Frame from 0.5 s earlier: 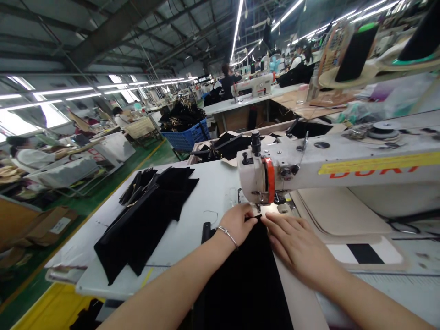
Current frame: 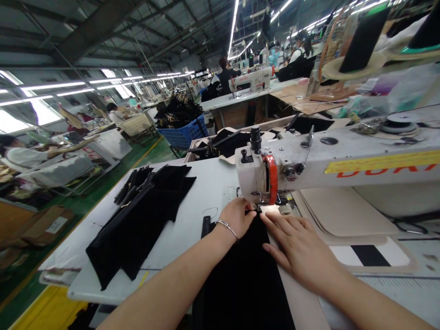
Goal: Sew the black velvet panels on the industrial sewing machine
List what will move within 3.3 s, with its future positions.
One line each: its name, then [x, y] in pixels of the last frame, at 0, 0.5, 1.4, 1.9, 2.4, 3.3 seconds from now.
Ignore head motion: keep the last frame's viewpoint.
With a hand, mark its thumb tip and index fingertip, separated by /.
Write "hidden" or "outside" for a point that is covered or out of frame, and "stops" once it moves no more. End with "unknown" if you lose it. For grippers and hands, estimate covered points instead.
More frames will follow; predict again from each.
black velvet zipper panel: [244, 275] [243, 273] [238, 265] [239, 256] [235, 230] [230, 195]
beige rounded panel: [292, 280] [292, 279] [289, 264] [287, 255] [280, 236] [269, 208]
left hand: [253, 212]/[253, 211] [257, 231]/[263, 224] outside/[285, 321] [265, 263]/[276, 242] [267, 296]/[277, 287] [254, 232]/[263, 228]

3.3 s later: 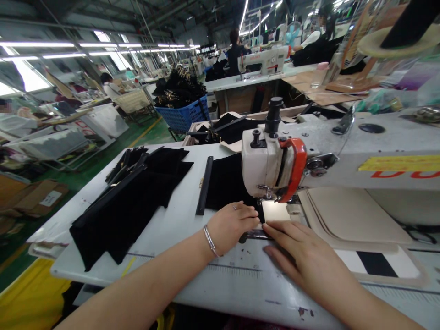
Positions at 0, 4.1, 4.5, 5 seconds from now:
black velvet zipper panel: [229, 185] [223, 124] stops
beige rounded panel: [272, 204] [226, 135] stops
beige rounded panel: [347, 214] [270, 275] [269, 269] [270, 267]
left hand: [252, 227]/[261, 224] [265, 249]/[270, 226] [261, 236]/[267, 218] [249, 227]/[257, 215]
right hand: [272, 249]/[264, 229] [314, 306]/[299, 267] [314, 293]/[298, 258] [292, 267]/[282, 251]

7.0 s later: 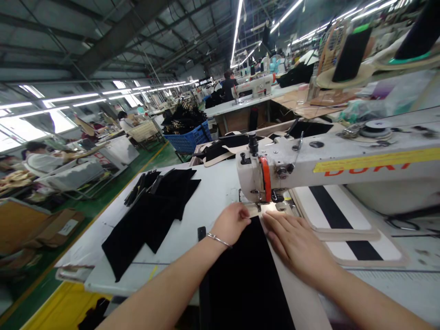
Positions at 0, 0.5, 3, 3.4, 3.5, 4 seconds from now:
black velvet zipper panel: [244, 280] [246, 267] [237, 240] [236, 224] [235, 219] [233, 198]
beige rounded panel: [292, 277] [292, 272] [283, 245] [278, 231] [277, 226] [272, 209]
left hand: [248, 220]/[248, 217] [253, 212]/[255, 212] [272, 305]/[279, 293] [264, 282]/[274, 278] [264, 272]/[272, 270] [258, 238]/[266, 235]

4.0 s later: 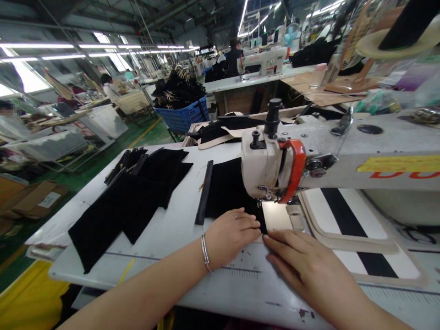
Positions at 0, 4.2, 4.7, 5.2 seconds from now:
black velvet zipper panel: [230, 191] [203, 136] stops
beige rounded panel: [274, 206] [219, 141] stops
beige rounded panel: [343, 214] [296, 305] [277, 285] [273, 281]
left hand: [254, 238]/[263, 235] [258, 249]/[274, 234] [260, 236]/[268, 220] [241, 223]/[251, 211]

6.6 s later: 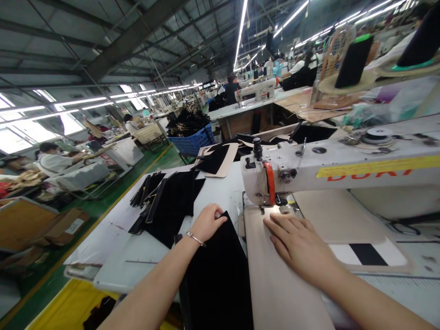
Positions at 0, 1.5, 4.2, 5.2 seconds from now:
black velvet zipper panel: [217, 275] [250, 268] [239, 221] [235, 190]
beige rounded panel: [280, 273] [296, 270] [277, 228] [272, 208]
left hand: [225, 219]/[222, 216] [261, 214]/[262, 214] [269, 284]/[279, 279] [262, 225]/[267, 226]

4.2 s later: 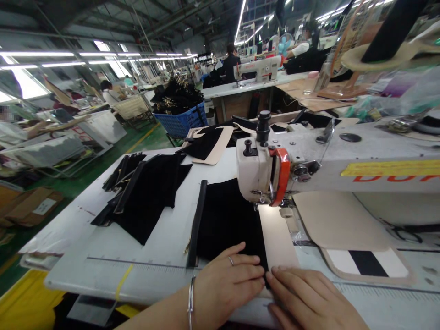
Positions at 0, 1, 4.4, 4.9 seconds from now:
black velvet zipper panel: [227, 225] [225, 182] [201, 143] [201, 143]
beige rounded panel: [276, 237] [267, 205] [218, 147] [218, 147]
beige rounded panel: [339, 221] [339, 221] [307, 287] [273, 283]
left hand: [257, 295]/[268, 289] [253, 223]/[258, 223] [271, 269]/[281, 246] [259, 245]/[264, 224]

